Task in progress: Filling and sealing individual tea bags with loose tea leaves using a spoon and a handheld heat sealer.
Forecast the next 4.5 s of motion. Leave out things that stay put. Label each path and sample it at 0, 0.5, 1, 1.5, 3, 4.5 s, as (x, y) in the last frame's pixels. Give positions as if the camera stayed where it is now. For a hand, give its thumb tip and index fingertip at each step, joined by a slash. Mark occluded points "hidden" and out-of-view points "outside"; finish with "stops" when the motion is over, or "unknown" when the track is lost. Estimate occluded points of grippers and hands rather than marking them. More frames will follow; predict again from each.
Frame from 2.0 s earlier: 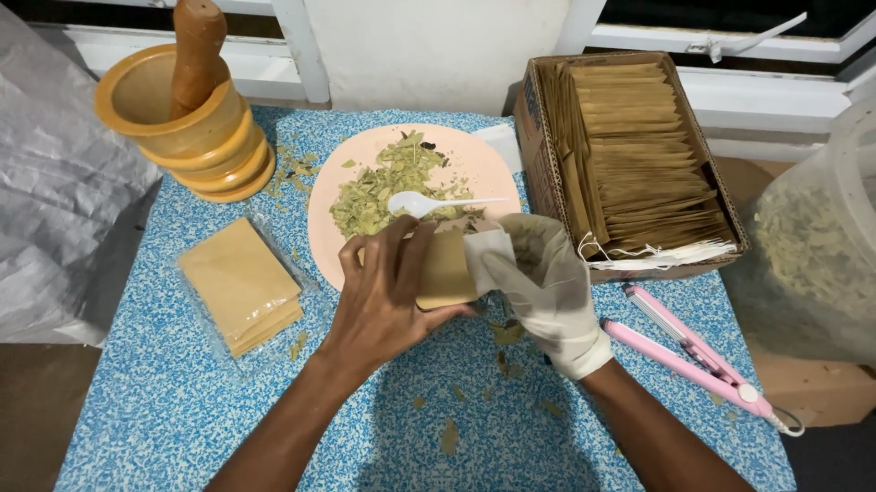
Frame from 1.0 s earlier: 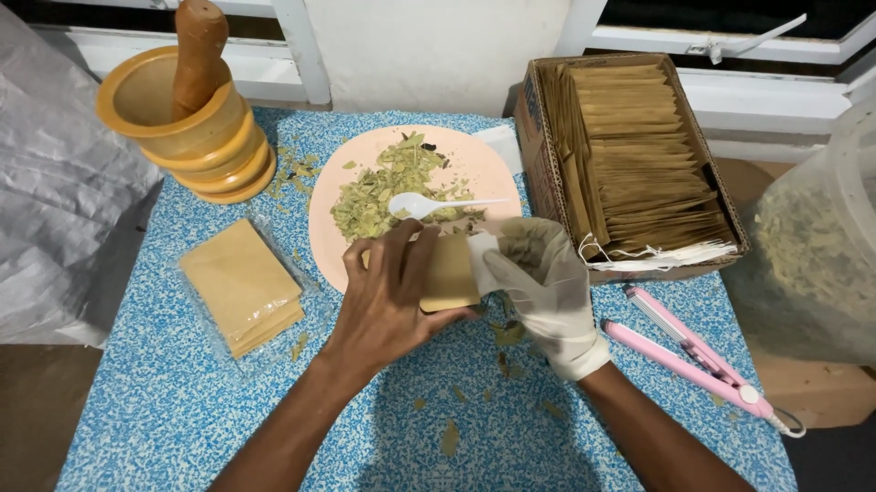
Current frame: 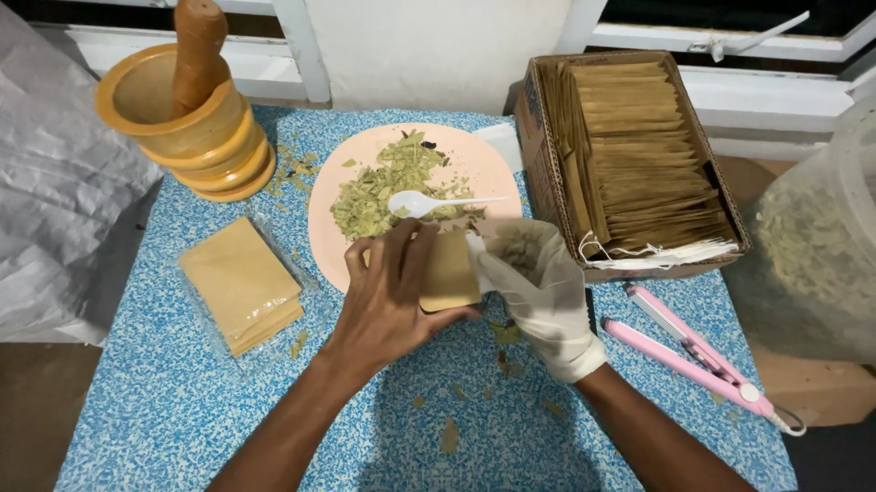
brown paper pouch: (434, 271) (433, 281) (439, 296) (442, 303) (446, 311) (433, 297)
white tea bag: (479, 258) (484, 269) (491, 283) hidden hidden hidden
left hand: (476, 314)/(434, 229) (480, 332)/(447, 236) (486, 365)/(463, 250) (485, 362)/(470, 257) (487, 377)/(472, 266) (482, 369)/(457, 254)
right hand: (476, 253)/(490, 229) (524, 295)/(504, 293) (543, 320)/(500, 312) (508, 332)/(474, 318) (488, 331)/(491, 321) (493, 329)/(469, 315)

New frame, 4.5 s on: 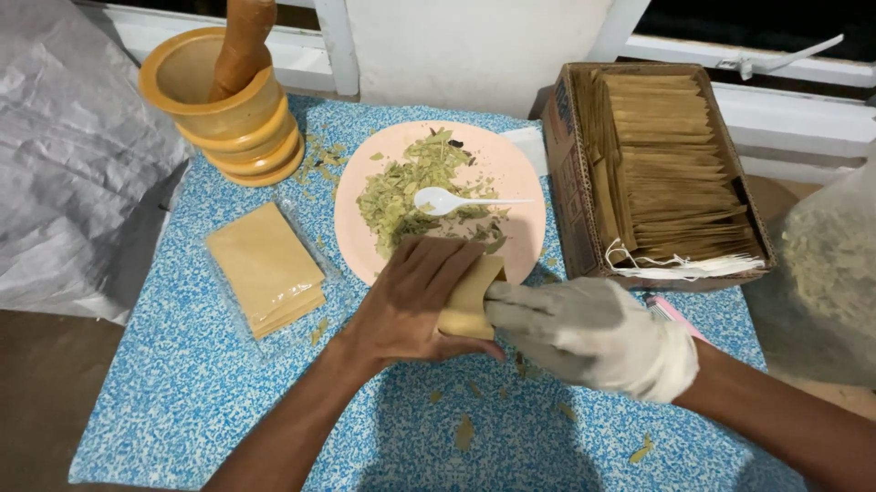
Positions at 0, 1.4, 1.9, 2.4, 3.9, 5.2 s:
brown paper pouch: (457, 294) (469, 309) (458, 282) (460, 268) (473, 281) (484, 306)
left hand: (503, 368)/(484, 253) (513, 367)/(499, 265) (504, 341)/(470, 236) (503, 332)/(464, 219) (513, 330)/(489, 229) (474, 265)/(447, 293)
right hand: (513, 330)/(490, 314) (525, 334)/(521, 331) (542, 251)/(524, 223) (461, 292)/(454, 268) (461, 309)/(457, 289) (488, 281)/(484, 266)

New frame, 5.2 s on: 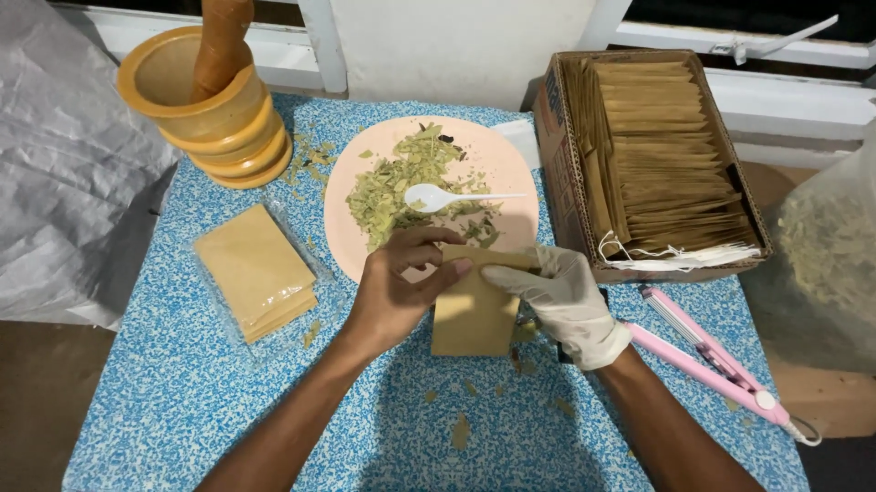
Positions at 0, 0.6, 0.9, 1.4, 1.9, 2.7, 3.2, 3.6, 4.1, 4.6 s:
brown paper pouch: (476, 302) (469, 291) (462, 294) (464, 295) (472, 291) (472, 287) (473, 286) (472, 280) (466, 270) (470, 271)
left hand: (465, 261)/(439, 289) (455, 251)/(455, 261) (455, 249)/(457, 254) (454, 252)/(454, 252) (456, 250)/(456, 254) (459, 252)/(458, 256) (465, 256)/(465, 259) (460, 253)/(459, 255) (446, 246)/(451, 247) (449, 245)/(453, 249)
right hand: (480, 276)/(476, 261) (481, 266)/(478, 267) (488, 268)/(482, 272) (479, 274)/(474, 267) (481, 265)/(482, 249) (483, 261)/(483, 249) (485, 260)/(485, 248) (498, 252)/(486, 246) (640, 347)/(629, 318) (674, 367)/(688, 330)

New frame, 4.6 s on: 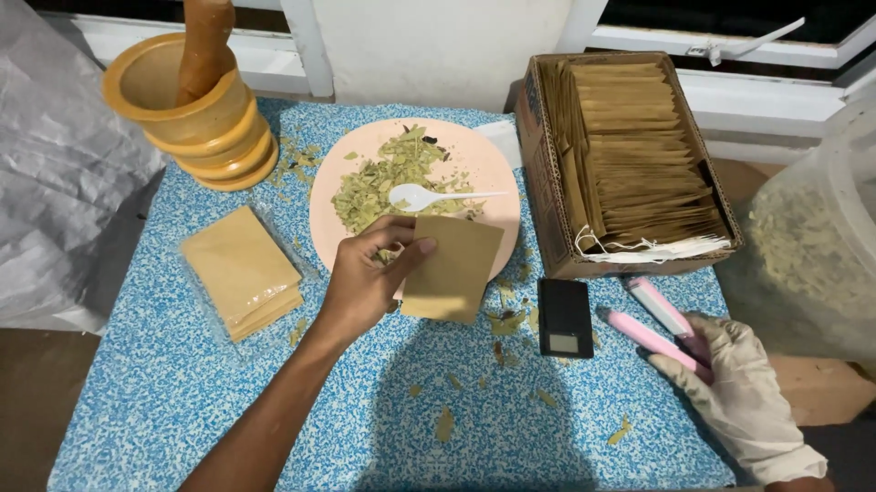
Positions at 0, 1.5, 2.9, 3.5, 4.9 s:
brown paper pouch: (450, 268) (446, 269) (451, 286) stops
pink handheld heat sealer: (683, 347) (517, 238) (495, 261) (489, 263) (500, 270)
left hand: (429, 243)/(434, 247) (425, 242)/(431, 239) (438, 264)/(442, 248) (443, 272)/(453, 253) (449, 267)/(458, 268)
right hand: (654, 359)/(668, 323) (527, 253)/(513, 213) (478, 283)/(488, 255) (479, 278)/(472, 243) (495, 288)/(514, 287)

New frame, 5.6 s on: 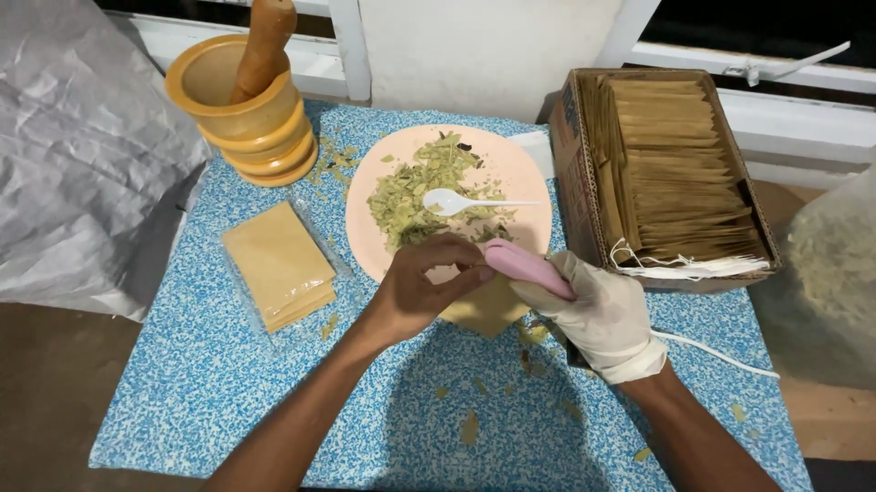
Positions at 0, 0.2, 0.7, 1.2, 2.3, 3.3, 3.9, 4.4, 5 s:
right hand: (541, 291)/(540, 282) (530, 290)/(552, 287) (526, 290)/(553, 294) (542, 291)/(550, 286) (523, 287)/(546, 294) (519, 290)/(549, 298) (520, 289)/(547, 297) (513, 289)/(545, 299) (518, 284)/(547, 293)

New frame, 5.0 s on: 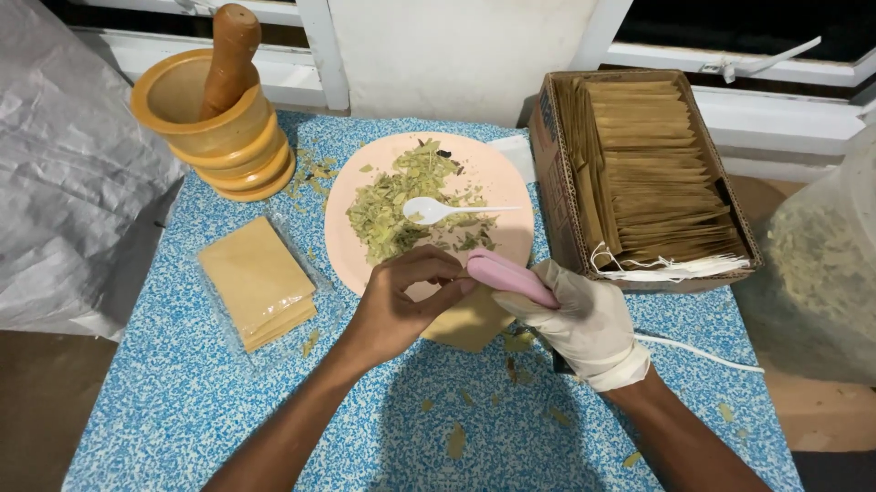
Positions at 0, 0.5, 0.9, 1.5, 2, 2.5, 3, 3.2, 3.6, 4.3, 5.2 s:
pink handheld heat sealer: (530, 287) (529, 289) (529, 288) (532, 285) (534, 284) (533, 284) (535, 282) (534, 280) (536, 280) (543, 277) (547, 273)
left hand: (468, 282)/(471, 285) (471, 283)/(471, 286) (467, 284)/(465, 293) (465, 279)/(459, 289) (467, 281)/(457, 290) (468, 279)/(462, 288) (472, 282)/(460, 293) (473, 287)/(463, 293) (474, 288)/(459, 301) (471, 282)/(455, 291) (467, 280)/(450, 291)
right hand: (501, 293)/(530, 301) (504, 292)/(535, 303) (506, 294)/(532, 304) (508, 293)/(535, 298) (511, 291)/(540, 297) (509, 291)/(536, 299) (502, 290)/(528, 301) (495, 289)/(519, 296) (499, 287)/(526, 294) (509, 280)/(530, 283) (515, 277)/(538, 283)

